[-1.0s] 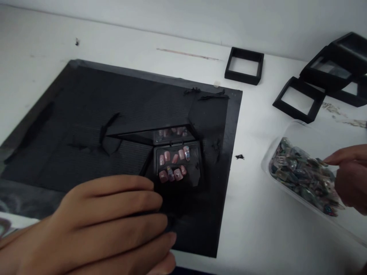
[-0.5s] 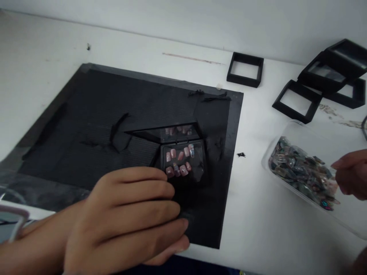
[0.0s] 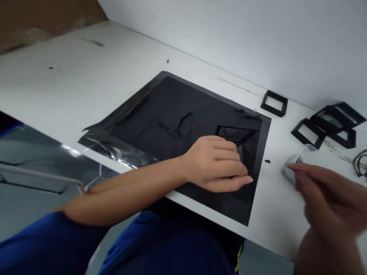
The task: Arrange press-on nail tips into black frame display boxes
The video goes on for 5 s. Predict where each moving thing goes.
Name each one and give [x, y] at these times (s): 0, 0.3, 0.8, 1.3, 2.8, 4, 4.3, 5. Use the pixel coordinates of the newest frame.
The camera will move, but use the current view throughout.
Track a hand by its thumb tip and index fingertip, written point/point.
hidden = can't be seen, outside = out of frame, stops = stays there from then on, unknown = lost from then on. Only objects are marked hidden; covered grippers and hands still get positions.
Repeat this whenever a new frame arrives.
black frame display box with pink nails: [236, 137] [236, 137] [236, 137] [236, 137] [231, 155] [235, 166] [230, 170] [231, 158]
small press-on nail tip: hidden [242, 165] [252, 168] [253, 169] hidden hidden hidden hidden
left hand: [251, 182]/[242, 177] [252, 177]/[253, 166] [243, 169]/[252, 171] [245, 176]/[251, 171] [236, 135]/[240, 116] [236, 180]/[245, 161] [233, 182]/[244, 158] [229, 176]/[240, 145]

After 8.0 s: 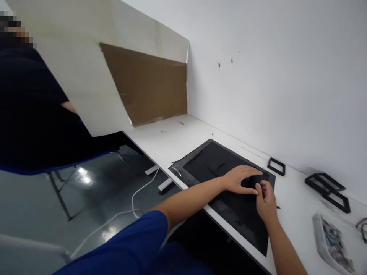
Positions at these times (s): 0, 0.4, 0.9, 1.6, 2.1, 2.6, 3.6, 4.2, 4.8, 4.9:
black hinged frame display box: [255, 183] [250, 188] [253, 179] [253, 185] [253, 185] [255, 184] [251, 184] [253, 184] [257, 187] [254, 190]
left hand: [258, 195]/[264, 176] [254, 202]/[258, 180] [254, 186]/[251, 180] [252, 190]/[248, 185] [248, 188]/[253, 184] [248, 187]/[251, 181] [250, 188]/[252, 179] [251, 191]/[252, 183] [255, 199]/[259, 183] [254, 204]/[260, 183]
right hand: [257, 185]/[257, 186] [256, 187]/[254, 191] [260, 182]/[259, 181] [257, 186]/[258, 180] [255, 187]/[260, 180] [257, 186]/[260, 180] [253, 187]/[254, 182] [253, 188]/[255, 183] [262, 188]/[267, 179] [263, 189]/[266, 180]

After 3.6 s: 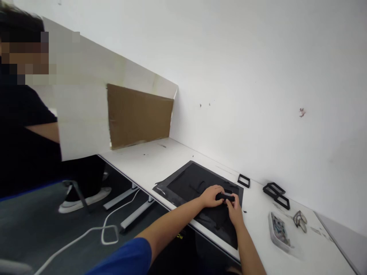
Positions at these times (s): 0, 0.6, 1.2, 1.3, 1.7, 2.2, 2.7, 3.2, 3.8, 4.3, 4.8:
black hinged frame display box: [226, 196] [227, 196] [230, 197] [228, 200] [228, 201] [226, 194] [229, 204] [227, 195] [227, 201] stops
left hand: [225, 200]/[226, 192] [226, 202]/[227, 195] [228, 206]/[231, 194] [228, 211]/[232, 193] [227, 214]/[231, 193] [229, 204]/[225, 186] [229, 217]/[234, 193] [229, 205]/[228, 186] [227, 218]/[232, 189] [228, 220]/[232, 192] [226, 220]/[231, 194]
right hand: [227, 199]/[229, 195] [227, 199]/[229, 195] [232, 196]/[237, 190] [234, 197]/[236, 191] [236, 198]/[235, 193] [231, 198]/[230, 199] [235, 198]/[231, 199] [233, 198]/[229, 197] [233, 198]/[230, 197] [231, 200]/[228, 199] [228, 200]/[225, 199]

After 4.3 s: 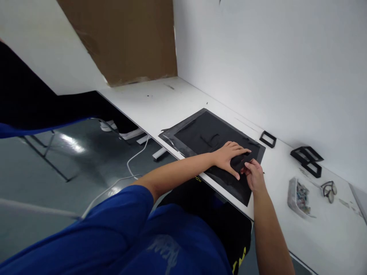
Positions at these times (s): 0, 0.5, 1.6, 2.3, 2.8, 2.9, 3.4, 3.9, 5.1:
black hinged frame display box: [241, 161] [240, 161] [243, 156] [234, 155] [233, 154] [233, 155] [234, 155] [233, 158] [233, 160]
left hand: [240, 180]/[251, 152] [238, 180]/[248, 153] [235, 155]/[246, 142] [241, 142]/[238, 141] [234, 143]/[231, 139] [234, 145]/[232, 141] [234, 147]/[232, 142] [236, 147]/[235, 141] [240, 152]/[233, 148]
right hand: [246, 159]/[243, 157] [243, 159]/[239, 157] [255, 159]/[246, 166] [237, 163]/[239, 162] [238, 165]/[242, 164] [238, 165]/[241, 164] [239, 164]/[242, 162] [245, 162]/[245, 160] [290, 181]/[292, 179]

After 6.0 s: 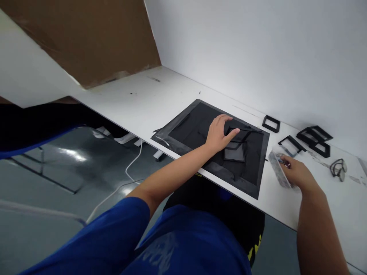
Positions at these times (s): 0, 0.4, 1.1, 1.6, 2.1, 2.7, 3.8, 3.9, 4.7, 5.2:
pale pink press-on nail tip: hidden hidden hidden hidden hidden [254, 158] [257, 154] [257, 154] [260, 150] [231, 150]
left hand: [238, 130]/[232, 119] [245, 218]/[252, 210] [258, 186]/[260, 184] [256, 178]/[258, 168] [260, 161]/[260, 153] [257, 160]/[252, 156] [258, 161]/[252, 156] [258, 160]/[252, 155] [258, 161]/[256, 159] [249, 199]/[246, 197]
right hand: [278, 163]/[279, 160] [286, 163]/[285, 161] [289, 161]/[287, 157] [281, 157]/[279, 166] [252, 157]/[252, 165] [255, 156]/[253, 166] [256, 155]/[252, 155] [257, 155]/[253, 154] [261, 151]/[263, 149] [232, 149]/[231, 150]

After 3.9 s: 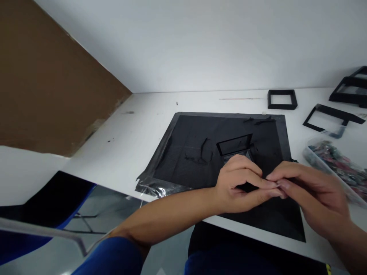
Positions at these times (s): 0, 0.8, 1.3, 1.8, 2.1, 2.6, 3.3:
pale pink press-on nail tip: [278, 184] [280, 166] [234, 172] [228, 162] [227, 162] [230, 158] [233, 161]
left hand: [284, 198]/[269, 188] [285, 193]/[278, 187] [292, 257]/[284, 240] [297, 258]/[292, 240] [299, 262]/[291, 242] [296, 263]/[288, 246] [296, 237]/[289, 224]
right hand: [277, 180]/[270, 185] [283, 167]/[286, 161] [235, 172]/[236, 169] [229, 165]/[231, 164] [231, 163]/[228, 164] [232, 159]/[225, 156] [340, 164]/[346, 157]

